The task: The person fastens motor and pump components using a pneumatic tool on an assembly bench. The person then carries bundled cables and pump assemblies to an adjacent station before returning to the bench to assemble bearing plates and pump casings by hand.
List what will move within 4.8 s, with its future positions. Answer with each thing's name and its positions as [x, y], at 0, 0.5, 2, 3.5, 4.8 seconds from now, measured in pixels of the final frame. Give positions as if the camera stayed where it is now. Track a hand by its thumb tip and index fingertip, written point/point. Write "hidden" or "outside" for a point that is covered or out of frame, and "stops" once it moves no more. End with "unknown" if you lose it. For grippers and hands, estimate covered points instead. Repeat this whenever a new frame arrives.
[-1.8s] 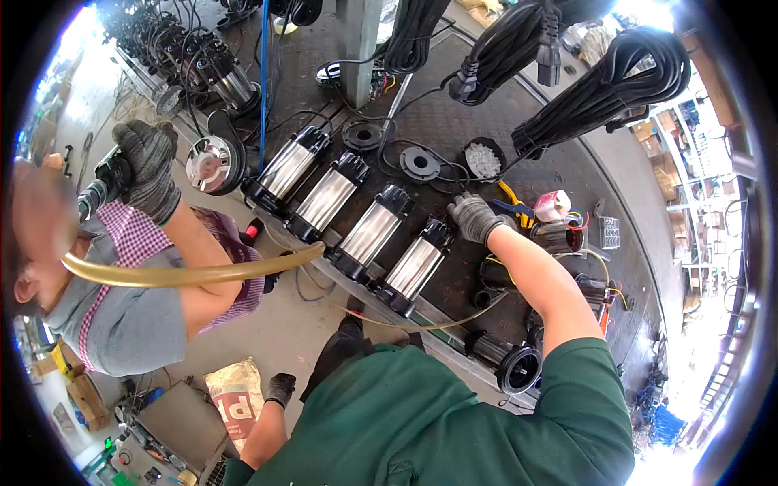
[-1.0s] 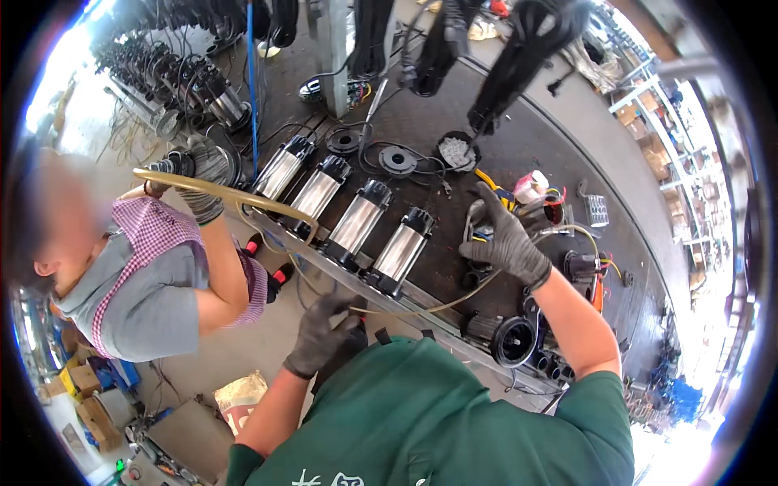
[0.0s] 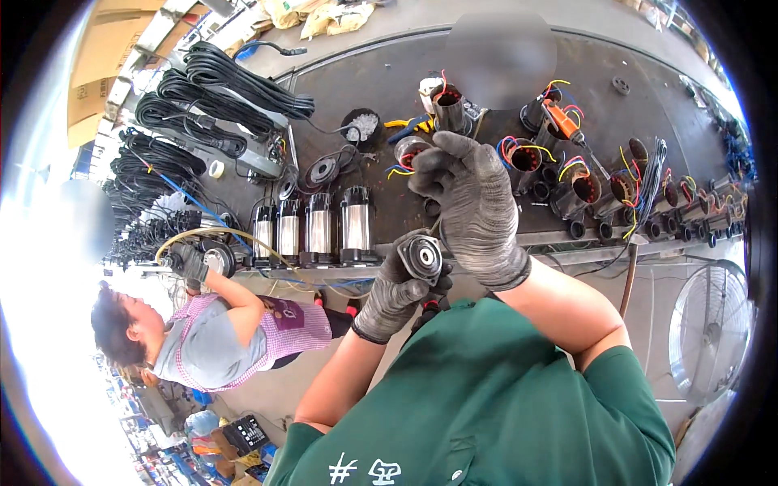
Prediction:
round metal bearing plate: [423, 256] [439, 269] [466, 229] [469, 231] hidden
left hand: [423, 289]/[424, 232] [440, 296]/[444, 239] [454, 247]/[448, 223] [461, 238]/[458, 224] [379, 161]/[381, 158]
right hand: [490, 153]/[441, 141] [417, 239]/[410, 182] [478, 226]/[490, 191] [478, 232]/[480, 206] [474, 206]/[486, 189]

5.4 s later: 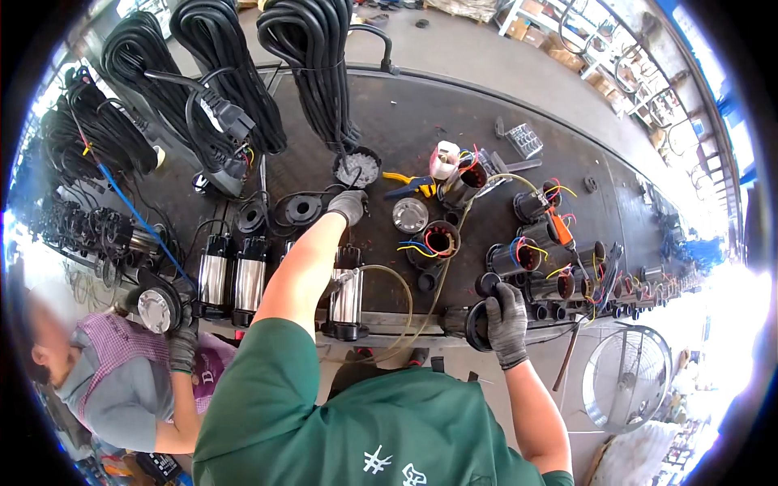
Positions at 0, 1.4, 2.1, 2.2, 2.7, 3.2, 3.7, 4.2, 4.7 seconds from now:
orange pneumatic screwdriver: [560, 230] [550, 220] [555, 300] [552, 313] [564, 297] [566, 302] [565, 311] [561, 307] [553, 285]
long metal socket bit: hidden hidden [486, 336] [477, 340] [404, 272] [395, 257] [389, 245] stops
left hand: [355, 206]/[362, 199] [410, 352]/[410, 343] [478, 345]/[477, 336] [467, 347]/[465, 338] [386, 282]/[382, 278] [384, 243]/[384, 239] [358, 199]/[359, 197] [352, 197]/[354, 193] [404, 250]/[405, 244]
right hand: [489, 299]/[500, 286] [547, 236]/[547, 235] [558, 309]/[540, 290] [553, 323]/[540, 298] [559, 312]/[550, 283] [567, 320]/[554, 289] [565, 327]/[551, 311] [558, 327]/[547, 300] [547, 299]/[541, 266]

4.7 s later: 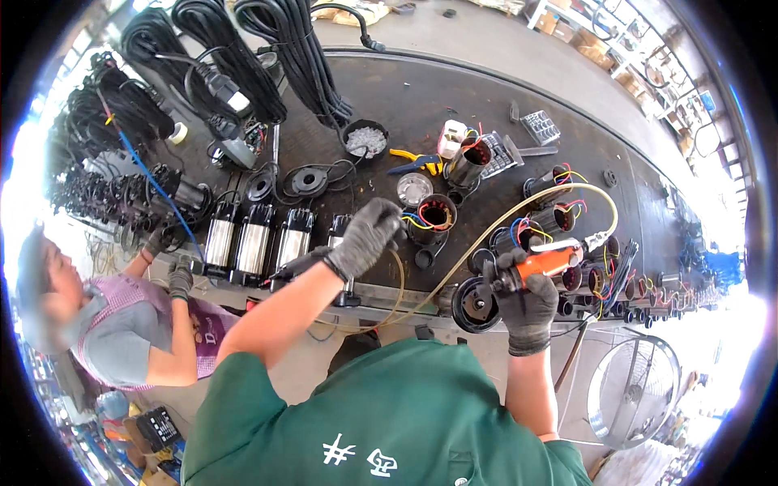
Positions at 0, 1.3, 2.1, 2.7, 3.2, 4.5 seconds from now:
orange pneumatic screwdriver: [543, 264] [516, 290] [543, 297] [587, 276] [515, 297] [523, 323]
short silver driver bit: hidden [450, 326] [462, 334] [536, 306] [504, 276] hidden
left hand: [397, 220]/[399, 215] [439, 329]/[442, 318] [450, 339]/[453, 332] [475, 311]/[470, 300] [388, 301]/[389, 304] [365, 179]/[367, 177]
right hand: [535, 279]/[533, 244] [491, 317]/[492, 270] [530, 323]/[520, 273] [561, 297]/[559, 259] [496, 302]/[504, 282] [505, 318]/[518, 304]

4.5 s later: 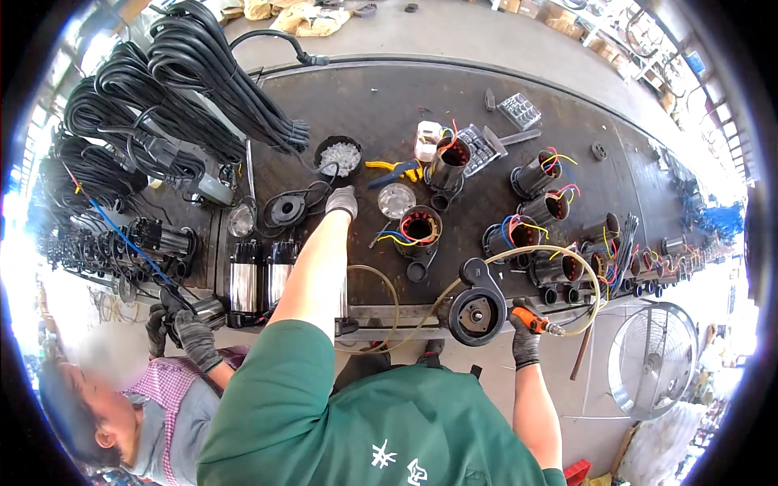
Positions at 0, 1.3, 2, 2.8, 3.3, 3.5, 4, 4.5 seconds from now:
orange pneumatic screwdriver: [529, 320] [512, 309] [519, 295] [578, 259] [533, 267] [533, 274] [542, 273] [561, 249]
short silver driver bit: hidden hidden [500, 276] [535, 312] [461, 333] [456, 333] [463, 321] [499, 306]
left hand: [347, 196]/[349, 192] [343, 209]/[346, 198] [379, 330]/[381, 318] [436, 356]/[432, 341] [448, 342]/[450, 326] [443, 342]/[444, 326] [453, 332]/[451, 317] [463, 317]/[462, 293]
right hand: [509, 317]/[521, 300] [497, 307]/[506, 288] [500, 303]/[509, 282] [561, 276]/[549, 245] [517, 282]/[502, 253] [515, 290]/[502, 253] [526, 273]/[521, 254] [553, 250]/[542, 236]

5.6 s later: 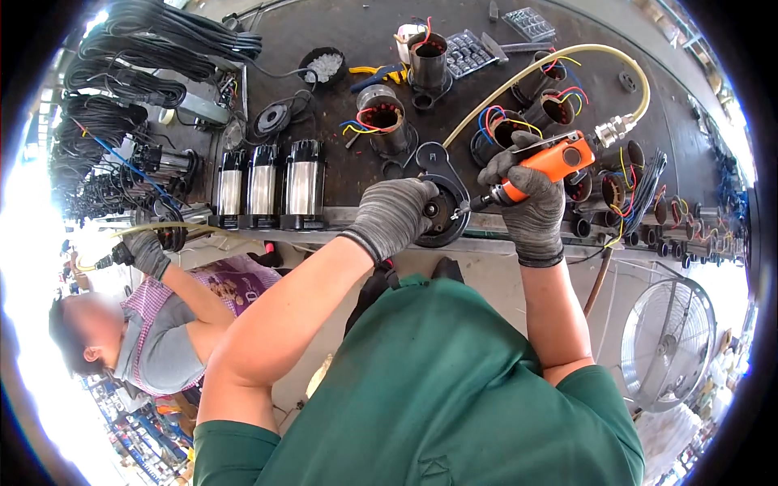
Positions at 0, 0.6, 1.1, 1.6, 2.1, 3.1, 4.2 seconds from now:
orange pneumatic screwdriver: [548, 165] [531, 185] [520, 192] [488, 216] [489, 211] [490, 210] [534, 152]
short silver driver bit: [461, 210] [445, 223] hidden hidden hidden hidden [434, 207]
left hand: [424, 222]/[429, 194] [428, 221]/[431, 195] [430, 219]/[432, 197] [434, 210]/[434, 201] [436, 211]/[434, 201] [436, 211]/[434, 202] [373, 206]/[377, 186]
right hand: [518, 176]/[514, 136] [494, 196]/[496, 152] [483, 204]/[486, 160] [438, 236]/[444, 194] [445, 226]/[453, 188] [445, 222]/[454, 188] [517, 151]/[508, 123]

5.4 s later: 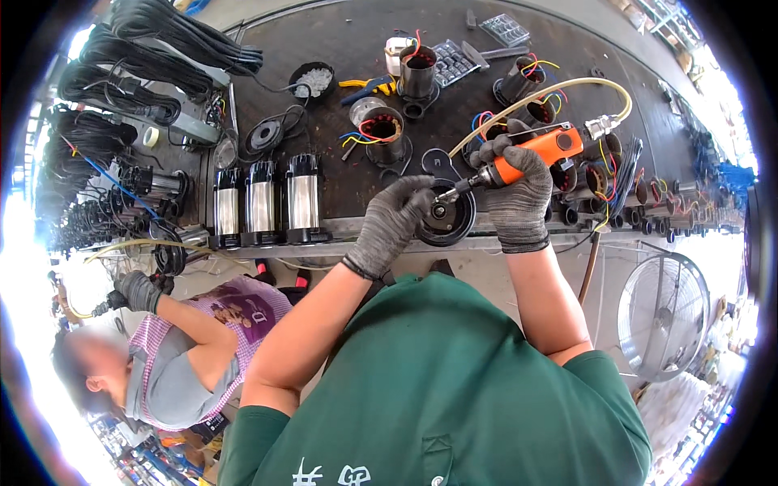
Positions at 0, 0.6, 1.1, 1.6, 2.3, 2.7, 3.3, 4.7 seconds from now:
orange pneumatic screwdriver: [537, 153] [508, 162] [487, 170] [485, 174] [479, 165] [531, 136] [508, 162] [521, 152]
short silver driver bit: [445, 197] hidden hidden hidden hidden [449, 200] [444, 212] [432, 205]
left hand: [432, 197]/[432, 192] [434, 198]/[417, 184] [436, 196]/[421, 188] [437, 195]/[421, 189] [427, 189]/[417, 185] [377, 218]/[379, 200] [402, 234]/[412, 215] [429, 217]/[416, 184]
right hand: [511, 155]/[508, 127] [466, 172]/[476, 142] [447, 187]/[452, 154] [446, 189]/[452, 158] [449, 182]/[453, 157] [504, 144]/[499, 118] [513, 147]/[496, 132] [498, 149]/[497, 126]

